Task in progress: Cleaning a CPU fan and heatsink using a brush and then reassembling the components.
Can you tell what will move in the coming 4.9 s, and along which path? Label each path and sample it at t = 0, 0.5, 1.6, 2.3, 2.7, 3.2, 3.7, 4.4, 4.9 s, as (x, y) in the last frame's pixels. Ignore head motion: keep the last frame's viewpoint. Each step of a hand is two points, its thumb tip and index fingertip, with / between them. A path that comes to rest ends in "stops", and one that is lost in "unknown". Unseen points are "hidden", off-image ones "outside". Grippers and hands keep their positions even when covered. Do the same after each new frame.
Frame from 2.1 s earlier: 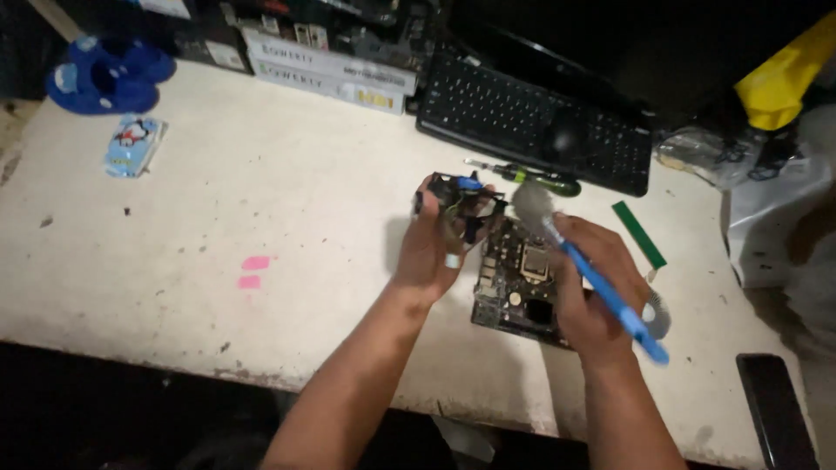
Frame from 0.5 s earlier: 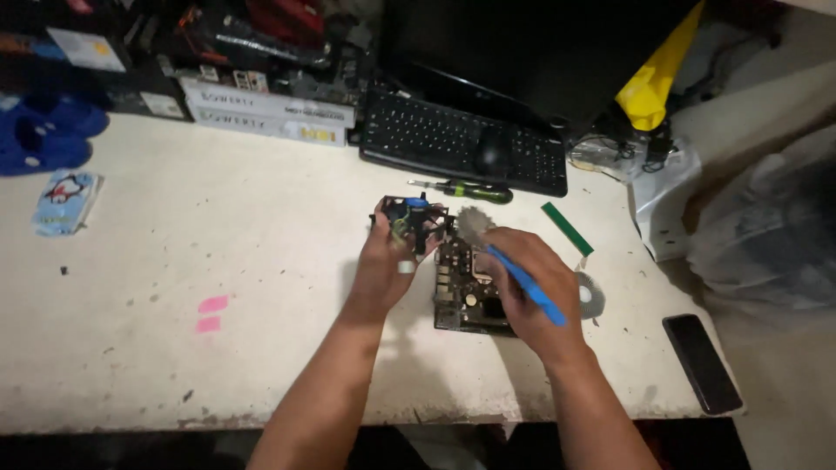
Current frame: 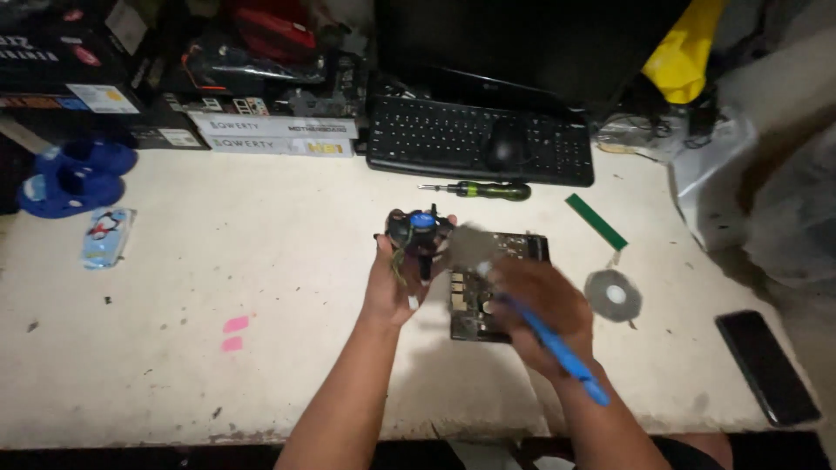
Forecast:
black CPU fan with cable: (418, 235) (407, 217) (414, 231) (416, 231) (413, 219) (409, 222) (412, 224) (398, 232) (406, 229)
blue-handled paintbrush: (522, 309) (506, 250) (515, 300) (526, 306) (518, 292) (500, 276) (528, 263) (507, 206) (512, 232)
left hand: (376, 230)/(415, 211) (372, 221)/(402, 201) (376, 234)/(397, 211) (382, 231)/(417, 212) (377, 224)/(398, 202) (378, 223)/(400, 202) (384, 240)/(393, 208) (363, 244)/(383, 196) (369, 233)/(393, 196)
right hand: (499, 288)/(501, 264) (481, 260)/(486, 224) (491, 297)/(486, 267) (498, 303)/(502, 286) (501, 288)/(498, 269) (483, 277)/(471, 259) (504, 257)/(500, 267) (485, 205)/(482, 187) (487, 227)/(482, 220)

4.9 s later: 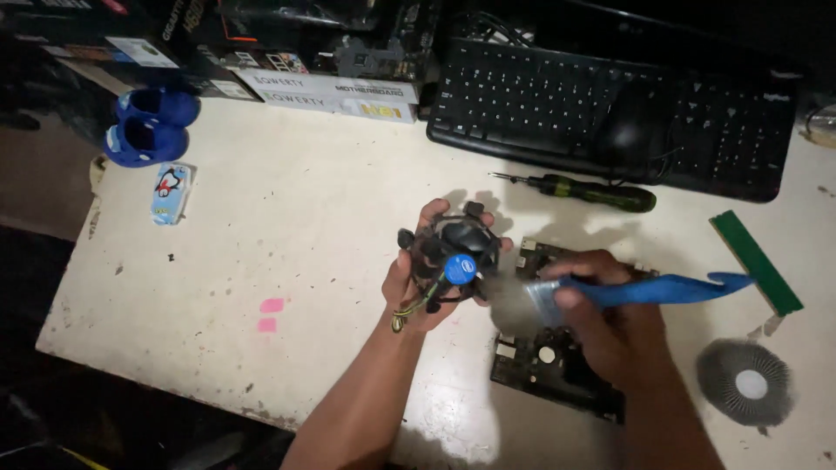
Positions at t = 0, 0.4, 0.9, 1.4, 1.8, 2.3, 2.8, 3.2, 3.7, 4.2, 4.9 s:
black CPU fan with cable: (452, 255) (466, 267) (462, 269) (470, 266) (442, 245) (432, 245) (426, 260) (421, 272) (413, 272) stops
blue-handled paintbrush: (601, 294) (630, 293) (643, 289) (632, 300) (708, 299) outside outside outside outside outside outside
black motherboard: (559, 339) (559, 339) (559, 339) (559, 339) (559, 339) (559, 339) (559, 339) (559, 339) (584, 335) (559, 314) (540, 306)
left hand: (401, 255)/(444, 204) (425, 257)/(464, 213) (423, 269)/(461, 216) (429, 262)/(466, 217) (410, 259)/(438, 208) (471, 299)/(450, 222) (461, 308)/(462, 236) (462, 336)/(459, 247) (516, 376)/(532, 341) (490, 354)/(499, 333) (489, 360)/(520, 323)
right hand: (564, 278)/(559, 263) (592, 286)/(580, 270) (600, 281)/(581, 270) (597, 288)/(579, 284) (686, 280)/(660, 273) outside outside outside outside outside outside

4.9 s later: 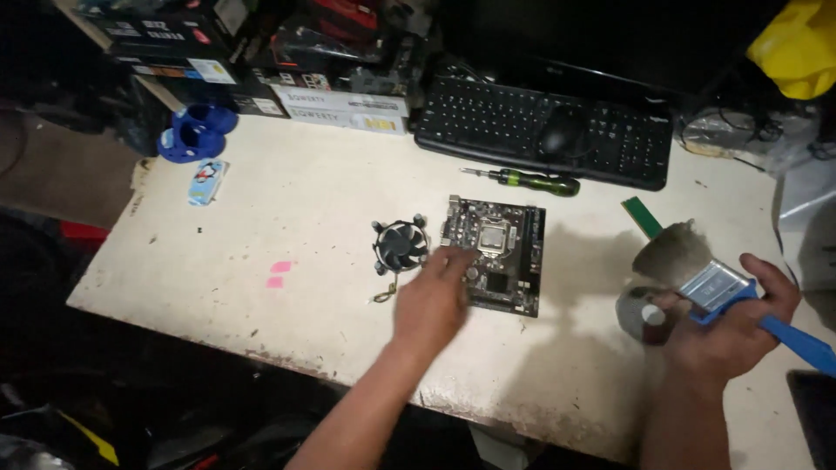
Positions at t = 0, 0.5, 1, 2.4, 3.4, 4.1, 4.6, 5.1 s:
blue-handled paintbrush: (734, 302) (824, 339) (819, 320) (658, 279) (555, 156) (500, 232) (540, 115) (495, 164)
round finned aluminum heatsink: (648, 315) (666, 323) (634, 277) (426, 227) (446, 155) (426, 161) (299, 117) (351, 104)
left hand: (452, 291)/(475, 261) (661, 366)/(679, 271) (644, 317)/(639, 226) (388, 233)/(440, 184) (451, 193)/(452, 109) (432, 204)/(417, 117) (240, 142)/(286, 47) (289, 111)/(321, 61)
right hand: (762, 307)/(751, 263) (783, 293)/(807, 333) (785, 309)/outside (647, 274)/(649, 248) (522, 172)/(525, 145) (451, 224)/(467, 236) (544, 116)/(578, 71) (485, 173)/(521, 133)

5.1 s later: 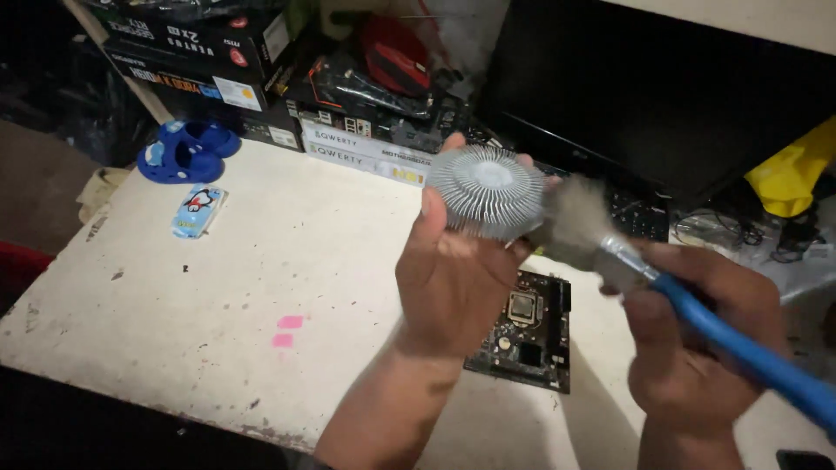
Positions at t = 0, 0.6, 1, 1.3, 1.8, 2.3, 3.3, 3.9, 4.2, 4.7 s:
black CPU fan with cable: (440, 306) (440, 306) (440, 306) (440, 306) (440, 306) (440, 306) (440, 306) (440, 306) (448, 312) (420, 244)
blue-handled paintbrush: (669, 287) (659, 343) (620, 349) (614, 341) (626, 324) stops
round finned aluminum heatsink: (485, 191) (407, 168) (419, 173) (439, 193) (531, 298) (550, 320) (575, 350) (607, 339) (595, 341) (593, 339)
left hand: (426, 191)/(459, 142) (350, 195)/(361, 134) (384, 203)/(358, 130) (486, 242)/(329, 148) (506, 335)/(555, 241) (499, 337)/(616, 298) (562, 353)/(557, 301) (424, 352)/(408, 320) (423, 334)/(413, 320) (408, 277)/(396, 265)
right hand: (654, 293)/(675, 254) (637, 332)/(638, 302) (641, 384)/(610, 321) (627, 359)/(602, 318) (537, 340)/(558, 268) (523, 361)/(554, 282) (548, 393)/(606, 319) (573, 370)/(639, 311) (563, 373)/(627, 314) (560, 370)/(625, 311)

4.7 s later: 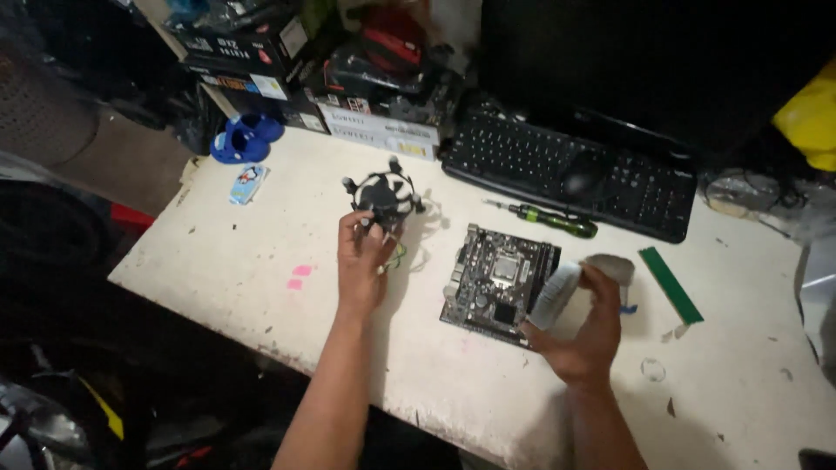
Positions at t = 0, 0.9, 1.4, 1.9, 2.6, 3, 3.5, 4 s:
black CPU fan with cable: (384, 198) (504, 219) (484, 220) (484, 217) (481, 211) stops
round finned aluminum heatsink: (555, 295) (558, 220) (507, 231) (509, 225) (496, 221) stops
left hand: (378, 229)/(372, 220) (469, 228)/(472, 220) (455, 228)/(472, 208) (459, 229)/(463, 218) (462, 231)/(468, 216) stops
right hand: (523, 324)/(588, 268) (526, 265)/(595, 182) (489, 277)/(526, 189) (496, 269)/(527, 189) (486, 262)/(513, 186) (484, 252)/(509, 186) (489, 252)/(510, 187) (476, 253)/(505, 192)

